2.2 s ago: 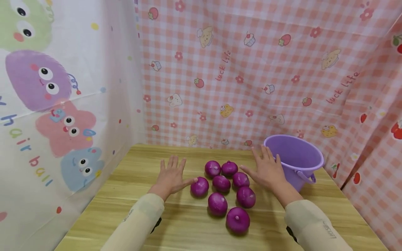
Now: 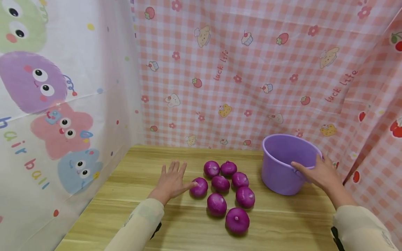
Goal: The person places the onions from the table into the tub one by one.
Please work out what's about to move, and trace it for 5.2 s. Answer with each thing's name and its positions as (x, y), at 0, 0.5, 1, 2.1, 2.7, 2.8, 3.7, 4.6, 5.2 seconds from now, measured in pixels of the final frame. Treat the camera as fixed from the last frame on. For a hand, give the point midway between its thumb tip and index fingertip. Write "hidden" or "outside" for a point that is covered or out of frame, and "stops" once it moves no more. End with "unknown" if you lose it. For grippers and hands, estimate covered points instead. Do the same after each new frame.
purple onion: (199, 188) (199, 188) (199, 188) (199, 186) (199, 186) (199, 186) (197, 183) (210, 167) (230, 157)
left hand: (191, 170) (192, 173) (196, 176) (197, 181) (197, 182) (198, 182) (198, 180) (209, 164) (228, 153)

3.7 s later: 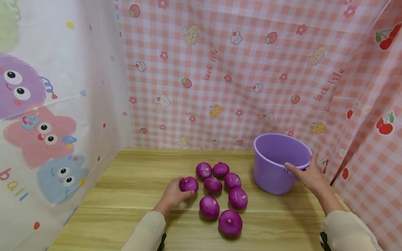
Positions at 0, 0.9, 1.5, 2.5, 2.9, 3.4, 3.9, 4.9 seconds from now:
purple onion: (189, 185) (201, 169) (221, 158) (262, 145) (271, 145) hidden hidden hidden
left hand: (189, 182) (201, 166) (220, 154) (259, 144) (267, 143) (259, 143) (246, 142) (214, 159)

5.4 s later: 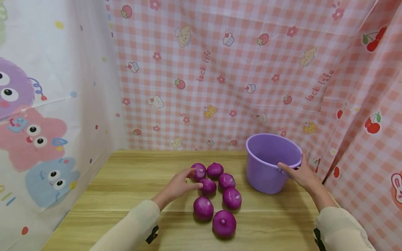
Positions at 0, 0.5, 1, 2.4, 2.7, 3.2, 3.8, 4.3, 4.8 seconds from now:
purple onion: (203, 208) (203, 208) (203, 208) (203, 208) (203, 208) (203, 206) (203, 199) (207, 191) (210, 183)
left hand: (199, 174) (200, 190) (202, 199) (202, 203) (202, 203) (202, 200) (202, 192) (206, 185) (209, 177)

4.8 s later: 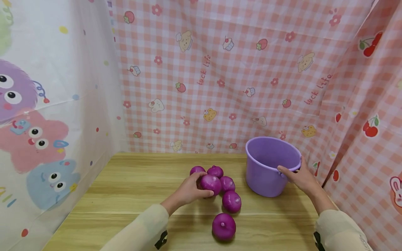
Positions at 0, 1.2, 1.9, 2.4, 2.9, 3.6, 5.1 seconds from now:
purple onion: (210, 185) (233, 161) (252, 148) (263, 148) hidden hidden hidden
left hand: (209, 180) (231, 156) (250, 146) (260, 145) (253, 144) (234, 151) (221, 216)

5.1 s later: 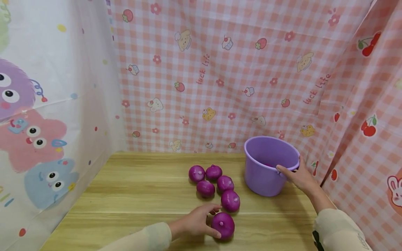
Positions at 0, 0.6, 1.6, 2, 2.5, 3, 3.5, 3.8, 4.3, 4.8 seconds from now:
purple onion: (223, 226) (222, 226) (223, 221) (225, 211) (230, 198) (234, 181) (243, 161) (252, 151) (263, 146) (266, 161)
left hand: (220, 215) (220, 220) (222, 215) (223, 206) (227, 191) (232, 176) (241, 158) (250, 148) (260, 144) (258, 145)

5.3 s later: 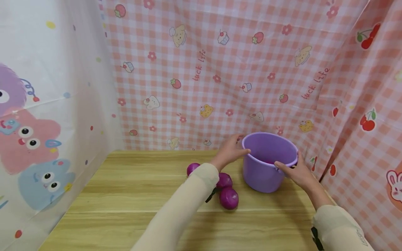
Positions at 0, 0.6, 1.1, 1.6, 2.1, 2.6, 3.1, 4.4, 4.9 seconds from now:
purple onion: (203, 187) (203, 187) (203, 187) (203, 187) (204, 186) (203, 186) (203, 186) (204, 176) (216, 164)
left hand: (244, 142) (225, 147) (209, 162) (204, 174) (202, 177) (202, 179) (202, 180) (205, 173) (215, 160)

